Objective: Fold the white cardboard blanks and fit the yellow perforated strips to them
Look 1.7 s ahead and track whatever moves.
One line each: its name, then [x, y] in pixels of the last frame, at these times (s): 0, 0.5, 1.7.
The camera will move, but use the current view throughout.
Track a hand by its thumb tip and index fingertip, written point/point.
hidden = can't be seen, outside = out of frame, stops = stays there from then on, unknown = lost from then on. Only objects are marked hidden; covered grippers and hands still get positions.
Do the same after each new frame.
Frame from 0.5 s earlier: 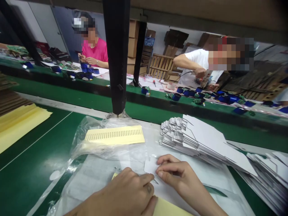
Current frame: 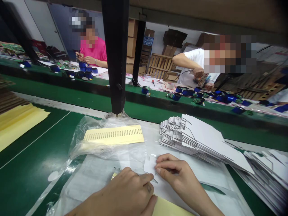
left hand: [149, 197]/[142, 203] [148, 194]/[142, 202] [147, 190]/[144, 199]
right hand: [156, 167]/[154, 176] [157, 166]/[154, 175] [156, 164]/[154, 154]

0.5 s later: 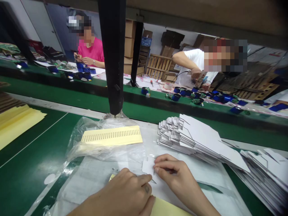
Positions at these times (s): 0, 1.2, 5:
right hand: [155, 167]/[153, 175] [155, 165]/[152, 155] [164, 169]/[158, 155]

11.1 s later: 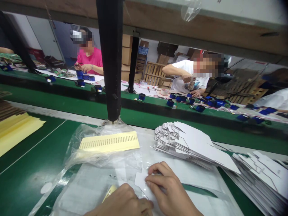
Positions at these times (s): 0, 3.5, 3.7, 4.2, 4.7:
yellow perforated strip sheet: hidden hidden hidden [140, 182] [142, 189]

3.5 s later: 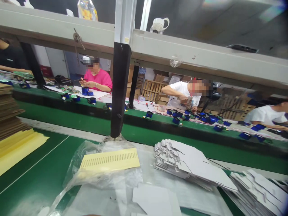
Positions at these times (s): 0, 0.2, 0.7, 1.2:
yellow perforated strip sheet: hidden hidden [143, 203] [145, 212]

